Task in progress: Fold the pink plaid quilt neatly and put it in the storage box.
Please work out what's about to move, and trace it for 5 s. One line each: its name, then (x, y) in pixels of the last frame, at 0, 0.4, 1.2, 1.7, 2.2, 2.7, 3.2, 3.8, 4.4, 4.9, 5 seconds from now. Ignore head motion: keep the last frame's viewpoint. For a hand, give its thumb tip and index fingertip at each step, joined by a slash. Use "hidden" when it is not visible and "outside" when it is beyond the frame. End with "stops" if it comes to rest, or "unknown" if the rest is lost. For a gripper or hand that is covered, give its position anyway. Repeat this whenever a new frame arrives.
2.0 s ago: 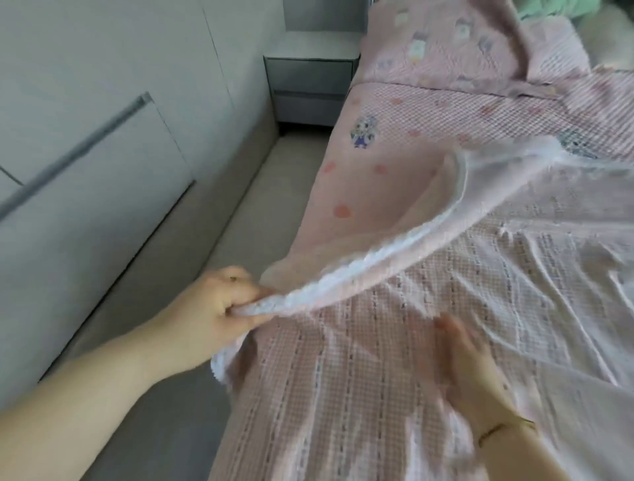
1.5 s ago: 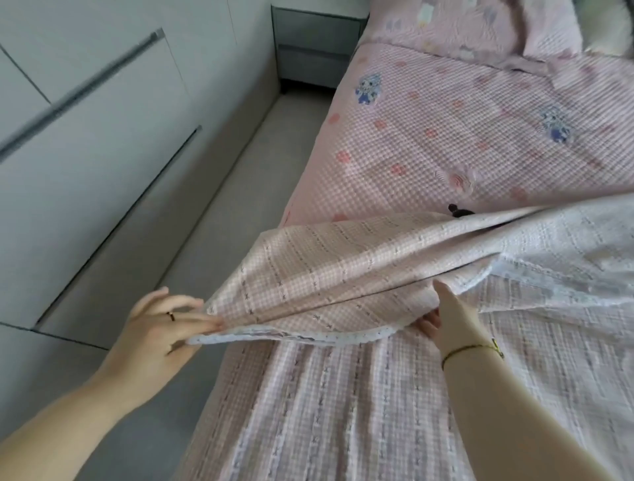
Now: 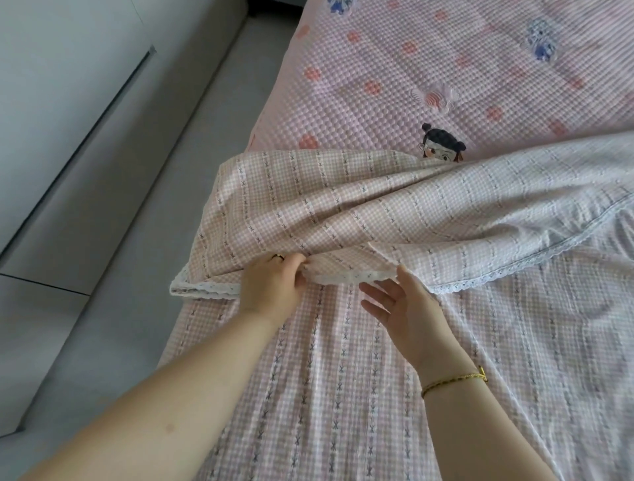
pink plaid quilt: (396, 278) (401, 260) (379, 265) (376, 326) (364, 364) (362, 371) (399, 368) (437, 383) (464, 406) (435, 402) (434, 388)
left hand: (299, 281)/(301, 270) (292, 241)/(295, 243) (308, 254)/(298, 246) (166, 374)/(204, 364) (259, 464)/(279, 462) (236, 440)/(239, 429) (205, 457)/(204, 452) outside (241, 480)/(257, 468) (158, 442)/(156, 430) (164, 450)/(156, 442)
right hand: (391, 265)/(375, 265) (381, 266)/(373, 266) (373, 212)/(370, 217) (349, 400)/(346, 401) (308, 480)/(310, 460) (425, 408)/(436, 408) outside (537, 459)/(536, 470) outside outside outside

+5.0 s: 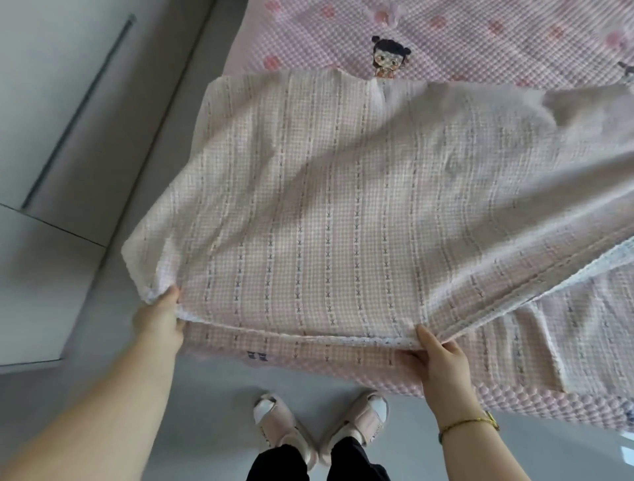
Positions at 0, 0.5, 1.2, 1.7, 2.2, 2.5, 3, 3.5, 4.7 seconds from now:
pink plaid quilt: (376, 218) (398, 213) (502, 229) (539, 242) (622, 236) (611, 246) outside outside (466, 210)
left hand: (173, 283)/(168, 289) (368, 325)/(383, 329) (365, 319)/(369, 313) (445, 341)/(445, 338) (617, 352)/outside outside/(618, 362) (603, 345)/(624, 312) outside/(619, 369) (442, 275)/(406, 275)
right hand: (414, 326)/(415, 330) (409, 329)/(401, 325) outside outside outside outside outside outside (540, 107)/(536, 82)

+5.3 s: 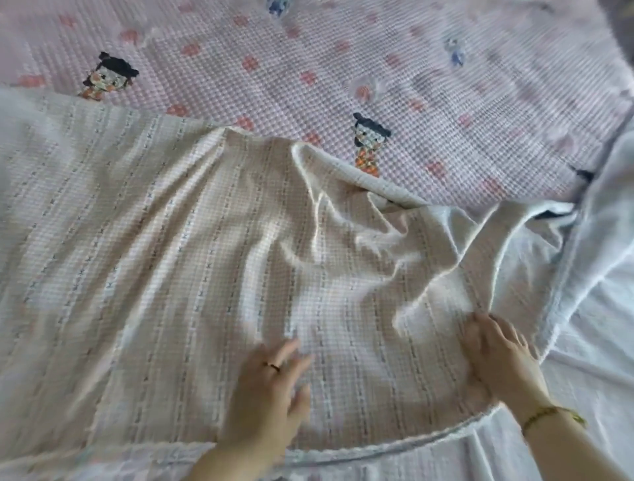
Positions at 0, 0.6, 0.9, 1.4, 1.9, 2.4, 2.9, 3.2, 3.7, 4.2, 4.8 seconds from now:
pink plaid quilt: (297, 288) (460, 309) (490, 329) (460, 347) (494, 352) (616, 359) outside outside outside outside outside
left hand: (302, 380)/(313, 357) (493, 424)/(494, 420) (488, 476)/(495, 464) outside outside outside outside outside outside outside outside
right hand: (463, 331)/(469, 308) (581, 332)/(575, 317) outside outside outside outside outside outside outside outside outside

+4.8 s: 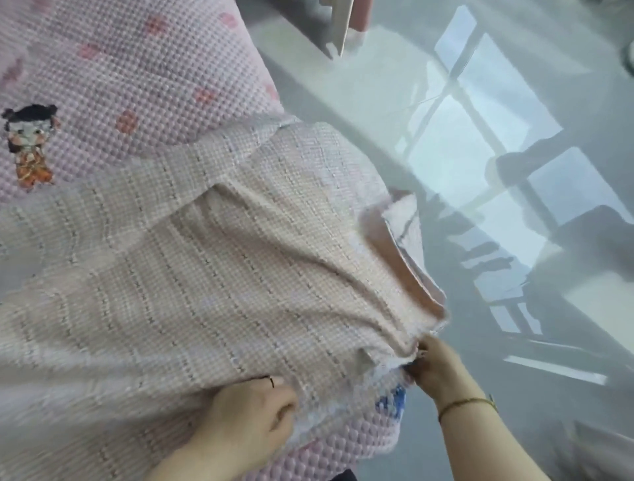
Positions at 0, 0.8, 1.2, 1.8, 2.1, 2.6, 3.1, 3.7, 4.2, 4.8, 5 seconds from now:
pink plaid quilt: (198, 293) (255, 279) (280, 274) (248, 266) (174, 263) (74, 296) (17, 323) (33, 306) (3, 322) (7, 307) (18, 314)
left hand: (292, 421)/(287, 422) (367, 403)/(345, 407) (366, 366)/(376, 378) (338, 300)/(323, 275) (298, 261)/(294, 239) outside outside outside outside outside outside
right hand: (412, 346)/(412, 343) (424, 356)/(422, 345) (428, 363)/(408, 364) (407, 352)/(420, 337) (344, 247)/(355, 217) (174, 217)/(183, 183) (175, 221)/(185, 188) (162, 209)/(176, 202) (95, 178)/(118, 181) (105, 203)/(100, 197) (110, 207)/(113, 201)

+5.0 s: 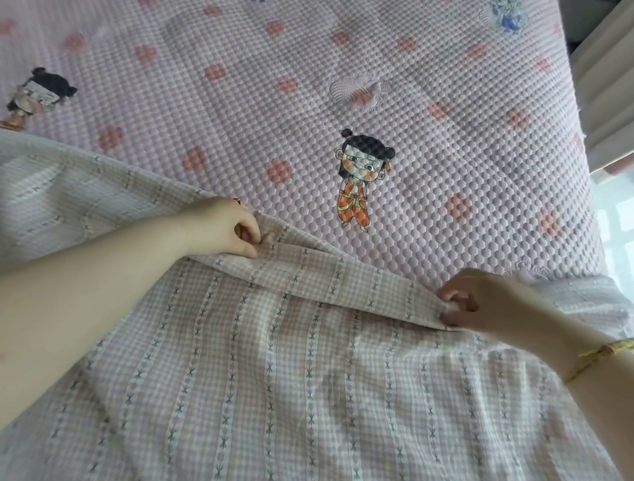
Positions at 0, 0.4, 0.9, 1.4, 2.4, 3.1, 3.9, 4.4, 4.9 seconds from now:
pink plaid quilt: (287, 357) (284, 357) (304, 322) (342, 308) (465, 415) (524, 428) hidden hidden hidden
left hand: (262, 256)/(263, 245) (266, 237)/(265, 237) (281, 143)/(286, 140) (313, 182)/(303, 182) (587, 435)/(513, 414) (585, 438)/(508, 403) unknown
right hand: (434, 308)/(427, 296) (459, 279)/(454, 281) (506, 194)/(502, 195) (463, 206)/(468, 211) (620, 320)/outside outside outside unknown

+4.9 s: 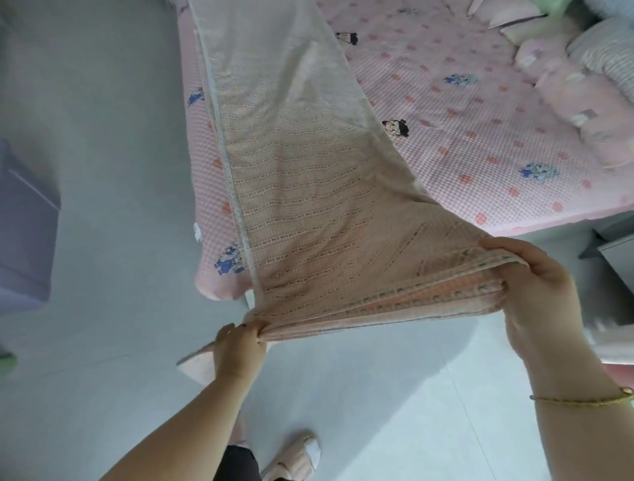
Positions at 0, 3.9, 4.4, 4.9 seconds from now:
pink plaid quilt: (302, 169) (520, 150) (553, 205) (489, 188)
left hand: (261, 355)/(265, 352) (324, 355)/(299, 352) (366, 386)/(401, 392) (479, 317)/(461, 320)
right hand: (488, 262)/(473, 246) (540, 393)/(547, 400) outside (553, 285)/(573, 303)

